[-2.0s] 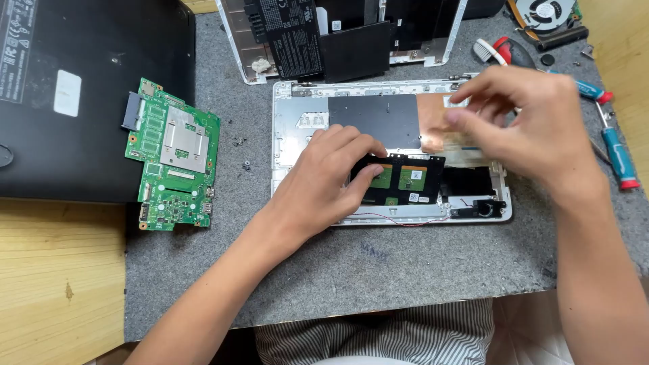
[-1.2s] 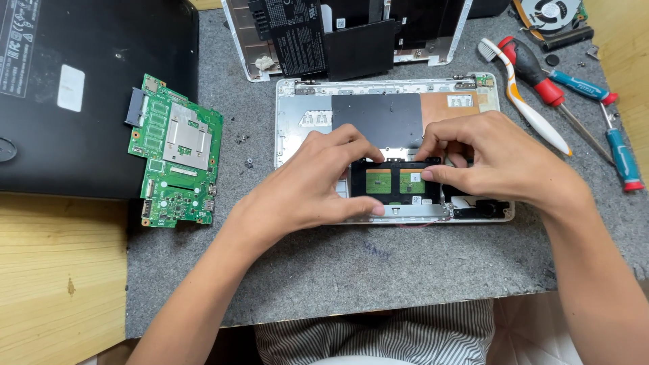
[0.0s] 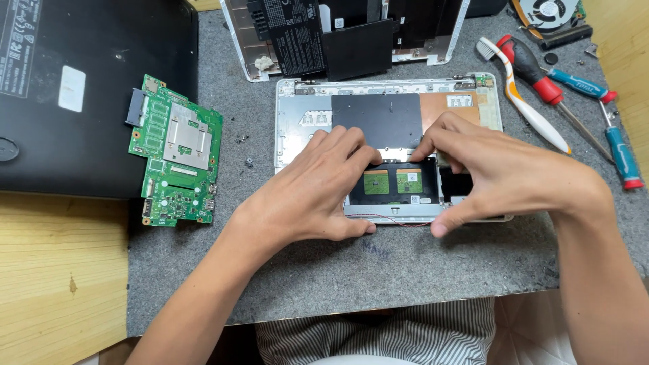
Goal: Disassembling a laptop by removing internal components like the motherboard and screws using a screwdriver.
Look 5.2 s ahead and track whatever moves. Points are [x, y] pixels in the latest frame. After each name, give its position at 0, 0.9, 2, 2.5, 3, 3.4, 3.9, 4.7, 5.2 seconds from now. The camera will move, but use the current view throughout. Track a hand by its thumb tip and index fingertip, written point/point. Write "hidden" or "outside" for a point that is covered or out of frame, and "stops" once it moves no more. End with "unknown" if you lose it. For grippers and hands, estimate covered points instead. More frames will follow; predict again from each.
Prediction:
black touchpad module with green circuit patches: [393, 184] [394, 182] [396, 178] [396, 174] [396, 173] [396, 169] [397, 178] stops
left hand: [374, 232]/[370, 170] [385, 230]/[380, 159] [364, 160]/[377, 152] [363, 157]/[378, 148] [366, 155]/[380, 146] [365, 152]/[378, 141] [369, 161]/[378, 155] [374, 165]/[378, 156] [365, 172]/[369, 165]
right hand: [431, 237]/[420, 167] [417, 212]/[416, 167] [416, 162]/[408, 154] [434, 182]/[409, 150] [433, 179]/[412, 149] [434, 174]/[412, 146] [434, 186]/[421, 160] [432, 188]/[421, 163] [426, 188]/[416, 161]

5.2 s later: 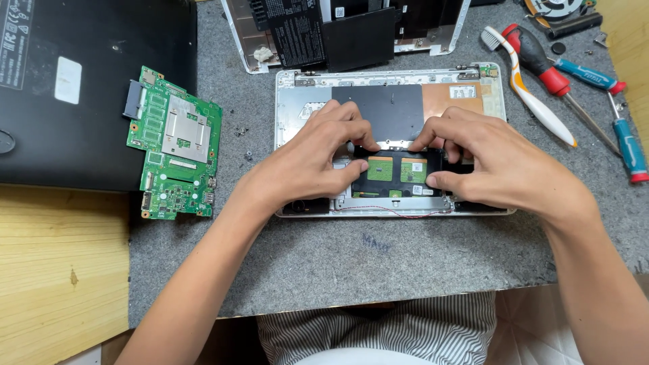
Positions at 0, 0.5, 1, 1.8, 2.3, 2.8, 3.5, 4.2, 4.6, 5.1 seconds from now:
large red and black screwdriver: [555, 82] [555, 82] [555, 82] [550, 74] [599, 57] [614, 44] [570, 68] [541, 124] [538, 124] [529, 133]
left hand: [365, 165]/[369, 158] [385, 226]/[376, 164] [383, 228]/[372, 175] [290, 96]/[293, 86] [212, 126]/[229, 117] [248, 155]/[236, 168] [252, 115]/[239, 138] [366, 123]/[366, 147] [367, 124]/[367, 147] [365, 123]/[360, 148]
right hand: [427, 182]/[418, 154] [426, 227]/[414, 156] [422, 222]/[416, 163] [560, 79]/[570, 62] [593, 66]/[608, 47] outside/[639, 41] [552, 64]/[561, 64] [523, 123]/[543, 107] [516, 124]/[546, 107] [509, 134]/[543, 113]

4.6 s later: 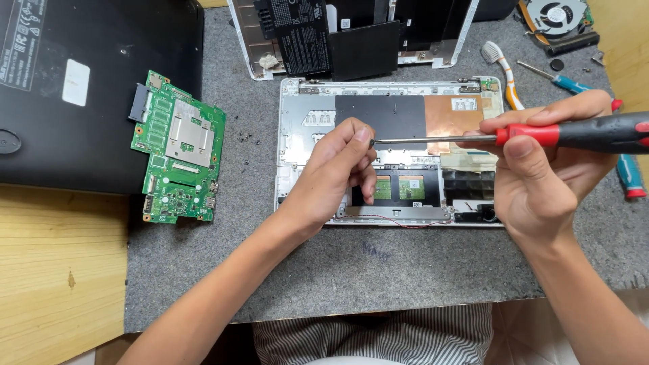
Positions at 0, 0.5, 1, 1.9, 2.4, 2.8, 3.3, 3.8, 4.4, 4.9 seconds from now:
large red and black screwdriver: [535, 136] [527, 144] [528, 145] [578, 121] [560, 125] [522, 128] [498, 101] [489, 102] [514, 110] [512, 106]
tiny black screw: [372, 142] [373, 140] [372, 139] [441, 165] [432, 168] [433, 169] hidden hidden hidden hidden
left hand: [368, 132]/[367, 153] [366, 130]/[361, 154] [365, 133]/[367, 149] [427, 233]/[419, 181] [425, 231]/[410, 185] [422, 187]/[429, 170] [451, 143]/[448, 157] [448, 157]/[429, 164] [452, 161]/[461, 163] [453, 163]/[438, 163]
right hand: [514, 136]/[543, 119] [507, 145]/[540, 125] [505, 144]/[544, 128] [550, 112]/[581, 105] [528, 115]/[560, 107] [471, 123]/[493, 128] [449, 136]/[437, 87] [438, 142]/[467, 113] [472, 140]/[447, 90] [450, 150]/[487, 117]

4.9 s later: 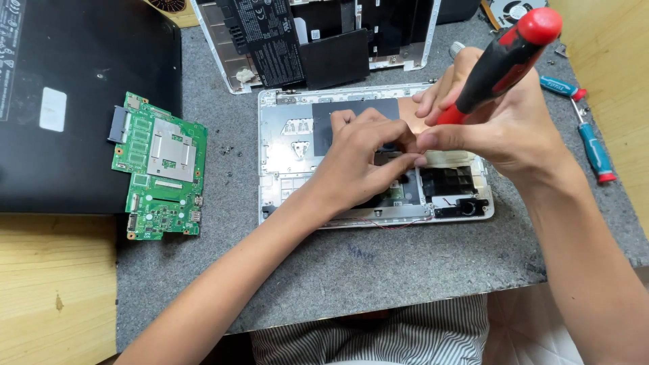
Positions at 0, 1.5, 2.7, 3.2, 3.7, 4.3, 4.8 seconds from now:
large red and black screwdriver: [464, 103] [451, 96] [445, 88] [449, 95] [436, 100] [456, 113] [458, 122]
left hand: [426, 161]/[414, 161] [425, 156]/[422, 163] [417, 158]/[418, 157] [422, 171]/[417, 165] [416, 166]/[414, 166] [426, 174]/[420, 170] [425, 174]/[419, 166]
right hand: [418, 148]/[450, 115] [469, 114]/[433, 83] [450, 104]/[430, 74] [416, 127]/[427, 90] [441, 111]/[422, 95] [431, 148]/[433, 113] [429, 158]/[433, 127]

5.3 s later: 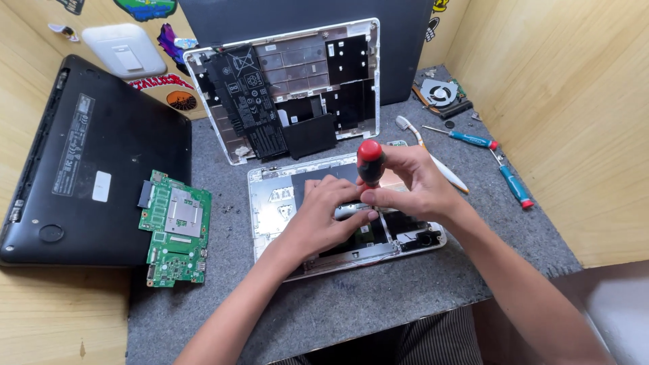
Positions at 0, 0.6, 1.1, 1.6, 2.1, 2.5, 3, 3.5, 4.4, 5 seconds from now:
large red and black screwdriver: [370, 172] [366, 166] [383, 172] [388, 175] [382, 166] [399, 160] [383, 160] [369, 162] [421, 126] [409, 142]
left hand: [376, 215]/[372, 204] [285, 154]/[291, 155] [377, 205]/[378, 209] [378, 208]/[379, 209] [379, 203]/[381, 206] [382, 201]/[381, 205] [383, 201]/[381, 199] [375, 202]/[379, 201] [202, 216]/[214, 203] [220, 223]/[218, 235]
right hand: [360, 198]/[361, 183] [353, 187]/[361, 181] [355, 187]/[377, 176] [369, 195]/[360, 177] [367, 188]/[379, 172] [367, 182]/[381, 165] [374, 180]/[374, 164] [367, 181]/[361, 171] [403, 128]/[402, 121] [388, 145]/[395, 137]

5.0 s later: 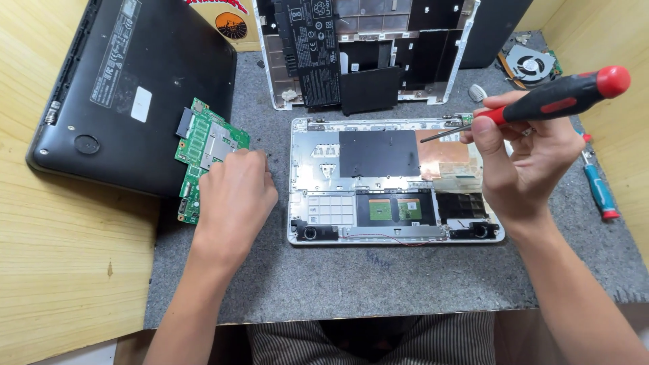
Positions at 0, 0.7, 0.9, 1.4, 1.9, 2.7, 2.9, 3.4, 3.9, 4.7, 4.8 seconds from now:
large red and black screwdriver: [507, 115] [534, 96] [541, 96] [540, 126] [519, 142] [515, 155] [512, 153] [542, 135] [547, 131] [525, 122] [505, 124]
tiny black screw: hidden hidden hidden [385, 155] [387, 156] [388, 151] [386, 148] [396, 152] [396, 147] [405, 175] [402, 190]
left hand: [257, 171]/[253, 184] [412, 157]/[410, 164] [394, 145]/[395, 158] [382, 150]/[389, 158] [387, 151]/[382, 163] [388, 152]/[394, 151] [388, 152]/[388, 150] [401, 158]/[395, 153] [395, 155]/[396, 149] [377, 151]/[373, 143] [376, 150]/[374, 145]
right hand: [479, 114]/[487, 106] [522, 91]/[522, 90] [532, 91]/[531, 91] [518, 124]/[526, 111] [490, 136]/[502, 130] [488, 155]/[505, 146] [485, 151]/[501, 143] [521, 128]/[537, 116] [528, 125]/[540, 114] [503, 125]/[510, 113] [479, 133]/[481, 121]

